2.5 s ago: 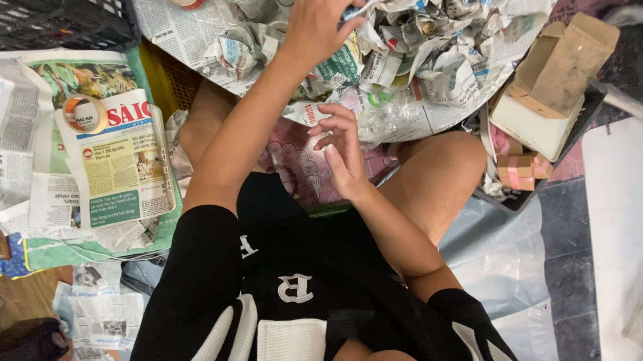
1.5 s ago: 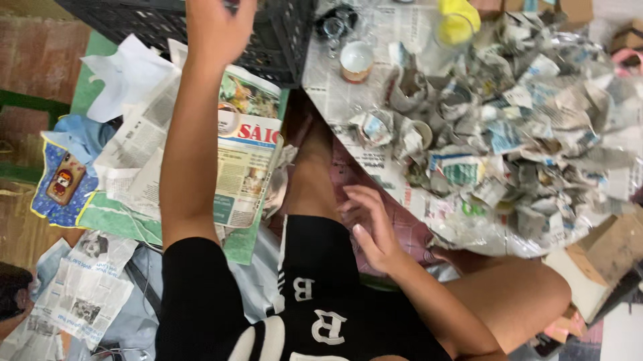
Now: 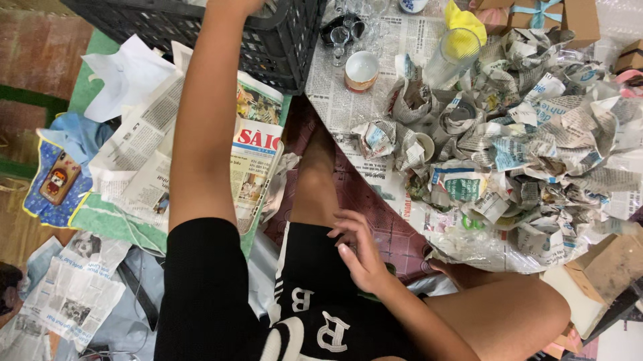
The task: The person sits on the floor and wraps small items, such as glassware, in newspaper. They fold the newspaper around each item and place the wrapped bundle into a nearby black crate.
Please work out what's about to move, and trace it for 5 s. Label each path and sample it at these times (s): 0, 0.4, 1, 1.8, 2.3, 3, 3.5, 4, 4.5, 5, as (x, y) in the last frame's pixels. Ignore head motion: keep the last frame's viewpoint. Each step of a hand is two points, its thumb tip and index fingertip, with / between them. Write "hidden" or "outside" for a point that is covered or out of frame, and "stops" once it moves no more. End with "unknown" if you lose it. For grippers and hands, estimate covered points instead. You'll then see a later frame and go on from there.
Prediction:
torn newspaper sheet with blue headline: (182, 55) (182, 55) (182, 55) (338, 249) (341, 232) (348, 256) (332, 234) (330, 226) (312, 246) (297, 246)
right hand: (341, 246)/(337, 224) (335, 231)/(330, 210) (355, 248)/(353, 228) (379, 266)/(358, 249) (364, 267)/(361, 257) (424, 246)/(375, 251) (395, 231)/(385, 223) (391, 232)/(386, 224) (344, 250)/(358, 232) (348, 196)/(343, 184)

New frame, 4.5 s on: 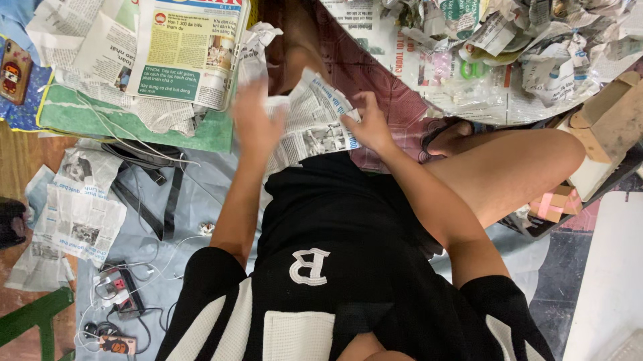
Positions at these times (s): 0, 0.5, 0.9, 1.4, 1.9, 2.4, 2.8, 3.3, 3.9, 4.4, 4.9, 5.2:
torn newspaper sheet with blue headline: (309, 125) (293, 124) (315, 128) (314, 124) (313, 130) (288, 134) (310, 137) (310, 125) (320, 118) (311, 135) stops
small orange and white cup: hidden hidden hidden outside outside (286, 115) (294, 125) (303, 125) (314, 128) stops
left hand: (285, 106)/(262, 75) (337, 138)/(330, 102) (339, 136)/(333, 105) (337, 132)/(333, 105) (336, 138)/(334, 113) (327, 163)/(330, 153) (270, 118)/(260, 115) (290, 134)/(284, 117) (312, 145)/(305, 138) (300, 141)/(304, 130) (307, 116)/(314, 97) (309, 113)/(310, 97)
right hand: (344, 117)/(358, 96) (342, 32)/(336, 15) outside outside (295, 20)/(306, 4) (306, 134)/(302, 121) (305, 145)/(308, 138) (310, 143)/(311, 136) (333, 102)/(338, 94) (316, 134)/(314, 127) (317, 147)/(314, 112) (330, 134)/(331, 126)

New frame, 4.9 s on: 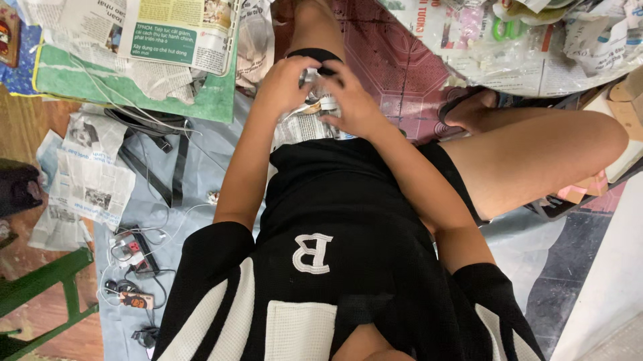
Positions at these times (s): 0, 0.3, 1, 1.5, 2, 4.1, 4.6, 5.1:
torn newspaper sheet with blue headline: (309, 112) (314, 111) (298, 110) (300, 106) (308, 92) hidden hidden hidden
left hand: (310, 86)/(318, 65) (312, 83)/(313, 65) (295, 96)/(308, 67) (277, 114)/(293, 95) (312, 91)/(303, 87) unknown
right hand: (320, 121)/(317, 82) (334, 108)/(336, 98) (307, 136)/(301, 92) (319, 128)/(309, 100) (317, 116)/(318, 107) (354, 126)/(351, 118) (338, 125)/(340, 129) (319, 119)/(322, 127)

